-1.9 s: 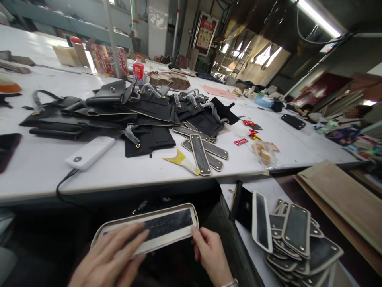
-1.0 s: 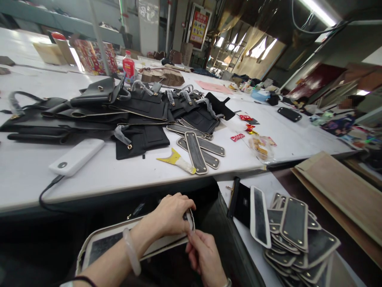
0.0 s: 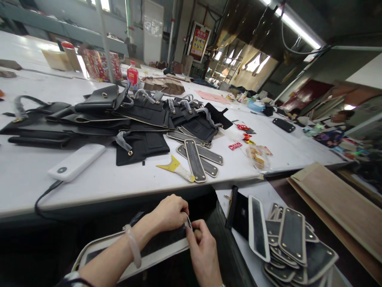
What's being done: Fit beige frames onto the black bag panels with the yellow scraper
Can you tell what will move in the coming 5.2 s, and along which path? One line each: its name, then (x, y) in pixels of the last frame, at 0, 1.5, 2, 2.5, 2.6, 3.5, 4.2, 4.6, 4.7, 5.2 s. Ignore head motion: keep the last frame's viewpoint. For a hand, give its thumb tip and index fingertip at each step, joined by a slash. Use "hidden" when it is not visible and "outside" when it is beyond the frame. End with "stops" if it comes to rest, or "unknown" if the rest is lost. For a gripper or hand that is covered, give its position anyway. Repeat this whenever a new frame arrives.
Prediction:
black bag with beige-framed base panel: (138, 250) hidden hidden hidden hidden (114, 259) (126, 237) (115, 235) (107, 236) hidden

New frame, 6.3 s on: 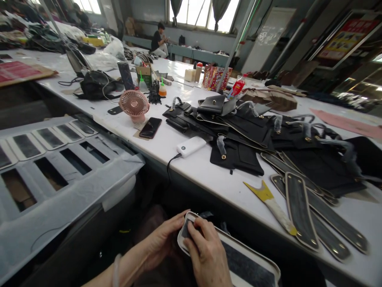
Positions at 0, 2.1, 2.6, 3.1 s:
black bag with beige-framed base panel: (228, 257) (223, 252) (218, 251) (215, 249)
left hand: (183, 219)/(190, 212) (250, 258)/(262, 258) (247, 263)/(255, 256) (256, 266)/(258, 258)

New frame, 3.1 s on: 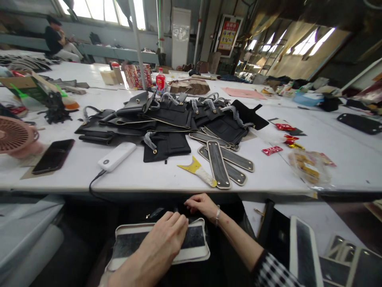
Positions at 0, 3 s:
left hand: (184, 234)/(188, 225) (150, 207)/(151, 209)
right hand: (184, 202)/(184, 207) (117, 233)/(116, 228)

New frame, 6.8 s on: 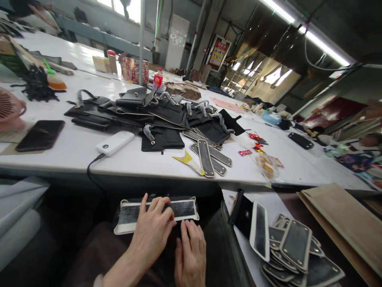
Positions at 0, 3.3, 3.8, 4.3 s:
left hand: (172, 218)/(174, 220) (192, 229)/(203, 213) (192, 223)/(205, 214) (195, 230)/(203, 217)

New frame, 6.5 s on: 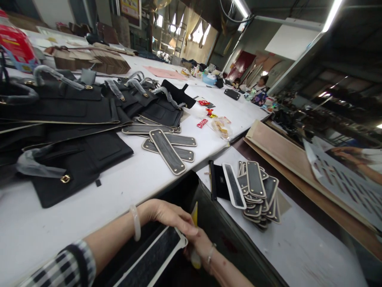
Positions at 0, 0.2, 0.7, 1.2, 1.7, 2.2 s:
black bag with beige-framed base panel: (149, 261) (151, 261) (154, 262) (154, 261) (155, 259) (156, 258)
yellow scraper: (195, 233) (220, 243) (198, 256) (195, 256) (192, 258) (186, 256)
left hand: (196, 240)/(195, 240) (180, 262)/(195, 238) (186, 254)/(197, 230) (183, 248)/(196, 215) (183, 245)/(196, 215) (180, 242)/(194, 211)
right hand: (187, 226)/(186, 231) (211, 241)/(210, 243) (194, 244)/(195, 260) (193, 244)/(194, 260) (192, 246)/(192, 261) (184, 242)/(181, 263)

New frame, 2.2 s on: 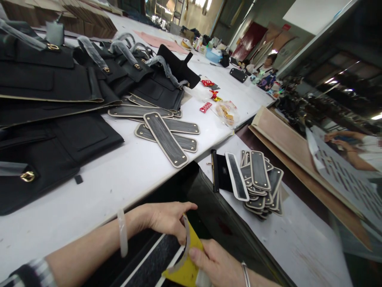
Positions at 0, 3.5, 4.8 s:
black bag with beige-framed base panel: (155, 263) outside outside
yellow scraper: (190, 263) (184, 204) (189, 215)
left hand: (183, 247)/(197, 207) (178, 234)/(179, 239) (177, 233)/(183, 215)
right hand: (188, 249)/(184, 267) (176, 207)/(179, 215) (171, 208)/(182, 204)

